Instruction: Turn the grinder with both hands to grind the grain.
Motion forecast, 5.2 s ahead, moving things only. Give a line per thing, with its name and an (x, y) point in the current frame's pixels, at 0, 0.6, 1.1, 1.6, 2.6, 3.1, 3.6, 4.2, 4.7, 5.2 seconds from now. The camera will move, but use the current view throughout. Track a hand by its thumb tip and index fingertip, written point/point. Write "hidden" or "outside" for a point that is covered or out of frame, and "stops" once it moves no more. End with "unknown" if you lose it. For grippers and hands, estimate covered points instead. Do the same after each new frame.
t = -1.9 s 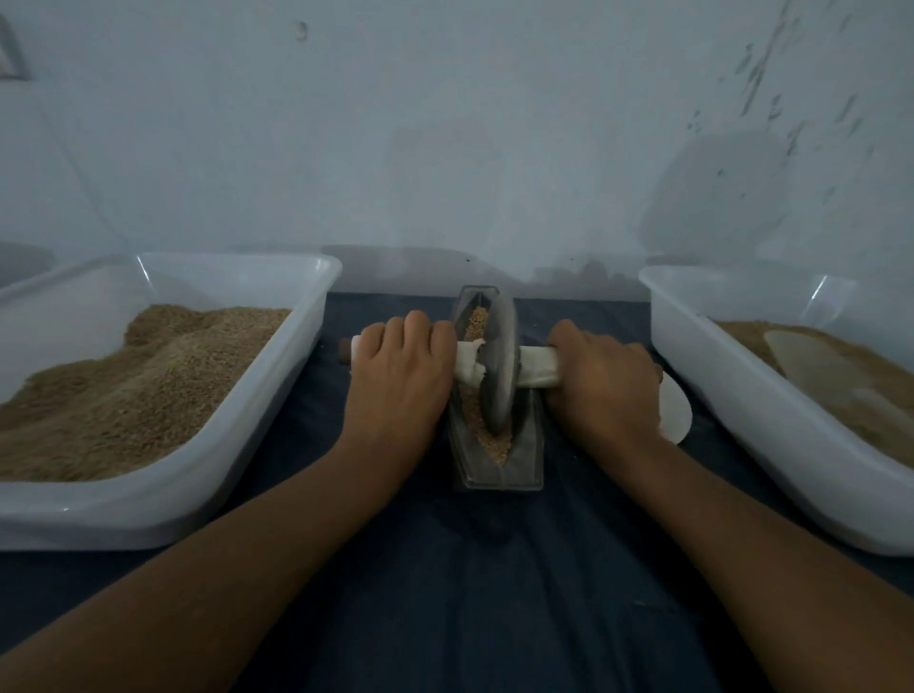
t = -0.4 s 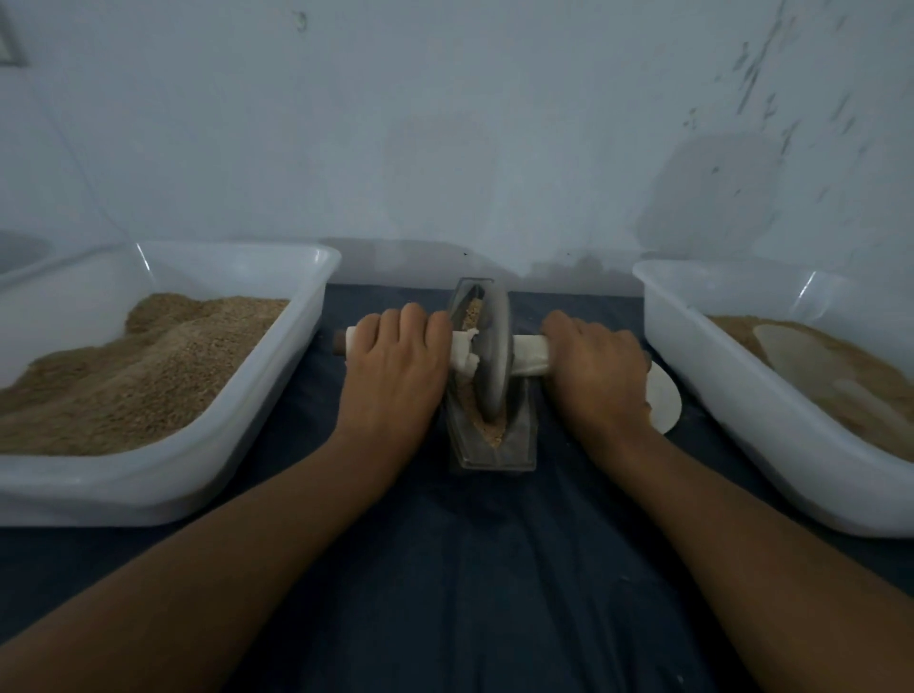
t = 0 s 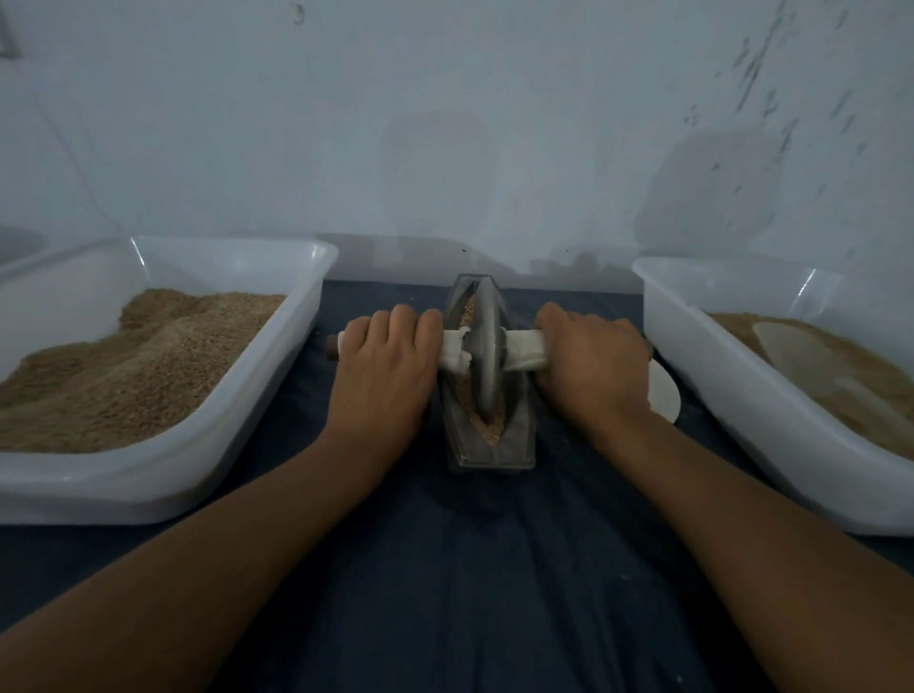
metal grinding wheel with white-wrapped handle: (487, 349) (483, 319) (487, 324) (492, 349) (489, 319) (489, 317) (492, 342) (490, 339) (488, 320) (490, 324)
left hand: (411, 361)/(421, 330) (426, 320)/(426, 304) (425, 320)/(429, 307) (419, 351)/(429, 313) (428, 308)/(438, 282) (431, 303)/(437, 283) (424, 331)/(432, 314) (424, 325)/(429, 314) (431, 312)/(438, 288) (427, 314)/(434, 300)
right hand: (552, 358)/(557, 349) (538, 356)/(545, 340) (531, 344)/(538, 332) (566, 358)/(560, 351) (538, 358)/(545, 347) (532, 350)/(544, 341) (547, 345)/(554, 345) (542, 351)/(549, 346) (535, 352)/(544, 343) (531, 345)/(540, 337)

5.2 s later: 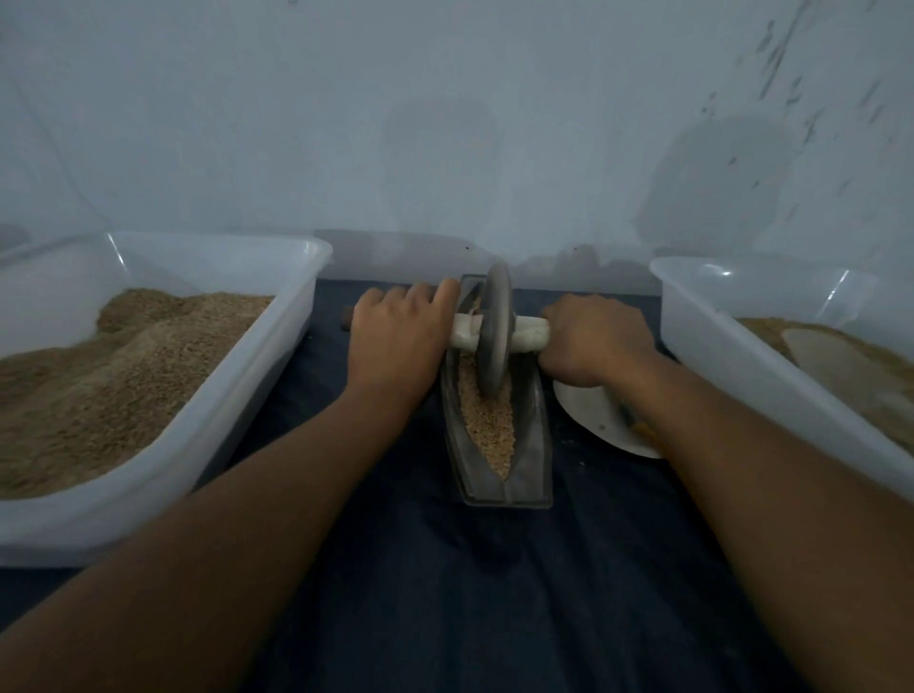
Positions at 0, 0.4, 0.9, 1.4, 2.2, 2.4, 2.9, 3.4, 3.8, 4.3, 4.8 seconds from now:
metal grinding wheel with white-wrapped handle: (496, 330) (500, 352) (500, 360) (494, 338) (497, 326) (495, 338) (496, 356) (494, 359) (493, 335) (495, 325) (500, 354)
left hand: (428, 320)/(435, 304) (421, 334)/(430, 332) (419, 356)/(426, 336) (427, 326)/(430, 320) (429, 312)/(434, 310) (421, 323)/(426, 326) (422, 358)/(428, 335) (415, 372)/(424, 345) (427, 330)/(432, 313) (430, 317)/(434, 308) (417, 347)/(428, 335)
right hand: (541, 353)/(550, 345) (561, 360)/(567, 357) (573, 360)/(574, 364) (543, 361)/(544, 348) (543, 361)/(553, 349) (543, 357)/(549, 347) (578, 367)/(571, 363) (561, 365)/(567, 360) (542, 357)/(551, 346) (543, 363)/(552, 349) (564, 363)/(571, 364)

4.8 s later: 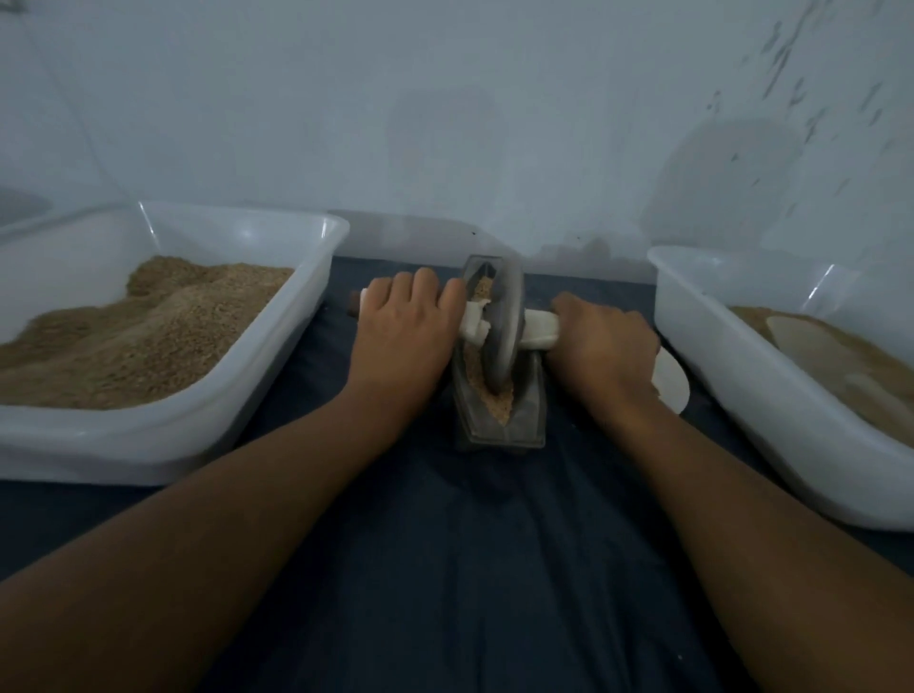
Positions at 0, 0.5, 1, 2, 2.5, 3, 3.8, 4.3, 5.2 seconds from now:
metal grinding wheel with white-wrapped handle: (504, 324) (505, 331) (499, 311) (501, 313) (508, 329) (499, 310) (501, 301) (503, 326) (498, 297)
left hand: (429, 314)/(439, 304) (431, 320)/(441, 304) (440, 302)/(445, 286) (431, 292)/(438, 300) (432, 313)/(441, 308) (440, 294)/(444, 285) (439, 283)/(443, 282) (432, 310)/(440, 296) (441, 287)/(444, 273)
right hand: (562, 337)/(568, 336) (572, 344)/(573, 341) (541, 334)/(553, 327) (546, 330)/(558, 324) (574, 340)/(575, 340) (546, 334)/(550, 324) (543, 328)/(549, 318) (563, 342)/(570, 336) (541, 332)/(551, 319)

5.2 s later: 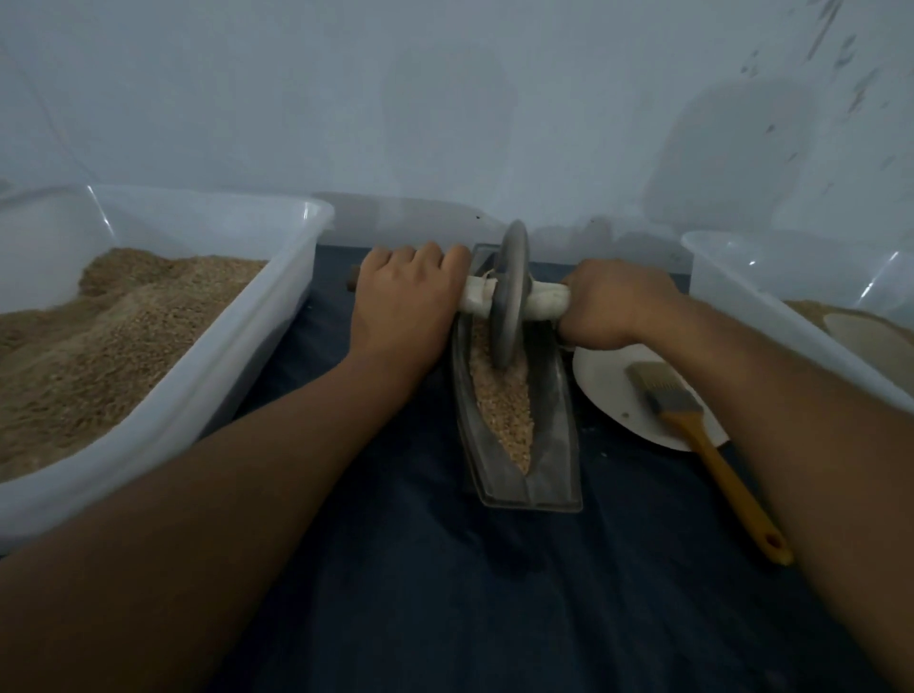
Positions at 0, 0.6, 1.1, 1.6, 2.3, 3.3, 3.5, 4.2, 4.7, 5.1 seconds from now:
metal grinding wheel with white-wrapped handle: (510, 296) (512, 304) (517, 339) (509, 316) (512, 302) (521, 333) (522, 347) (525, 351) (517, 333) (507, 308)
left hand: (443, 284)/(446, 268) (436, 285)/(440, 281) (433, 327)/(435, 314) (439, 299)/(442, 286) (441, 292)/(444, 279) (428, 334)/(455, 295) (416, 357)/(452, 305) (418, 362)/(446, 310) (440, 333)/(456, 289) (445, 313)/(456, 262)
right hand: (560, 336)/(571, 320) (562, 329)/(570, 321) (592, 355)/(601, 347) (564, 338)/(573, 329) (560, 332)/(571, 322) (600, 349)/(609, 341) (601, 359)/(610, 347) (600, 367)/(607, 354) (580, 360)/(581, 347) (561, 344)/(558, 328)

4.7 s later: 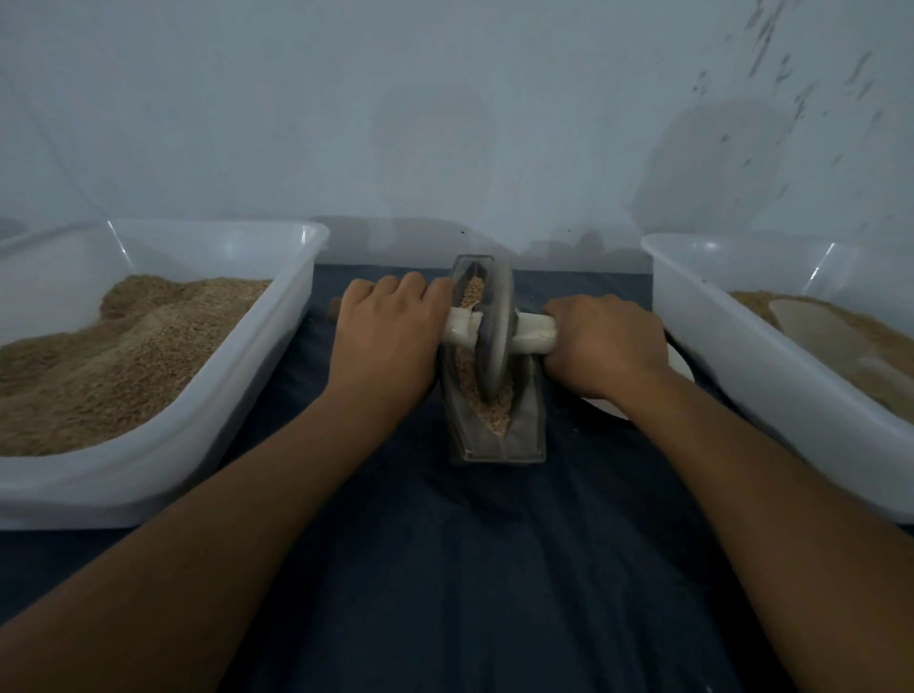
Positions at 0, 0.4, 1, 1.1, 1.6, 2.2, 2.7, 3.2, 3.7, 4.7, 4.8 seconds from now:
metal grinding wheel with white-wrapped handle: (496, 329) (487, 308) (488, 297) (488, 301) (495, 326) (494, 328) (486, 300) (490, 304) (487, 333) (487, 306) (489, 300)
left hand: (428, 331)/(440, 292) (432, 315)/(439, 270) (429, 298)/(439, 262) (429, 300)/(435, 269) (419, 336)/(433, 271) (416, 332)/(428, 271) (424, 301)/(424, 281) (425, 304)/(427, 282) (412, 356)/(419, 296) (422, 302)/(426, 284) (424, 296)/(427, 281)
right hand: (553, 350)/(554, 339) (537, 338)/(534, 324) (531, 331)/(520, 307) (533, 332)/(525, 313) (546, 353)/(543, 333) (543, 346)/(543, 325) (529, 320)/(516, 288) (537, 322)/(535, 308) (547, 344)/(549, 333) (536, 323)/(529, 302) (534, 322)/(522, 297)

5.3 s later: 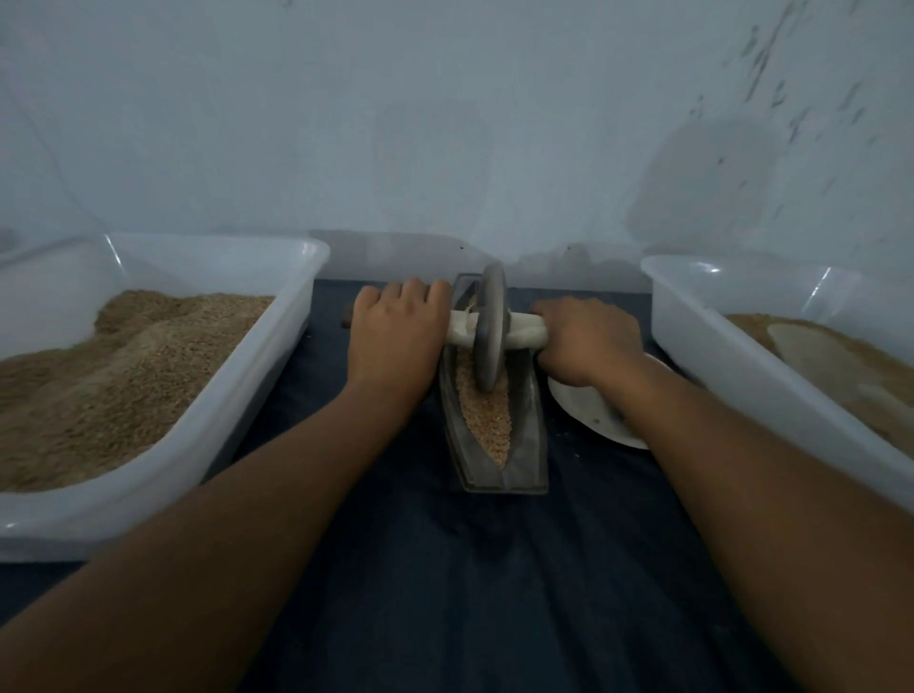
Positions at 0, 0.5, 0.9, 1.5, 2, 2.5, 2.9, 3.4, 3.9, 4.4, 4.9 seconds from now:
metal grinding wheel with white-wrapped handle: (490, 327) (495, 358) (488, 346) (488, 319) (491, 350) (502, 366) (490, 337) (491, 313) (490, 340) (497, 363) (501, 352)
left hand: (424, 325)/(429, 307) (413, 357)/(424, 332) (408, 349)/(419, 327) (424, 314)/(426, 306) (412, 350)/(419, 335) (411, 372)/(424, 346) (420, 331)/(425, 317) (428, 299)/(430, 293) (417, 331)/(424, 322) (413, 359)/(421, 349) (411, 353)/(431, 327)
right hand: (539, 350)/(534, 335) (552, 382)/(550, 359) (537, 355)/(536, 339) (533, 336)/(531, 320) (545, 363)/(545, 352) (560, 383)/(564, 376) (538, 351)/(546, 342) (531, 338)/(520, 308) (539, 354)/(543, 348) (563, 373)/(562, 372) (562, 362)/(551, 351)

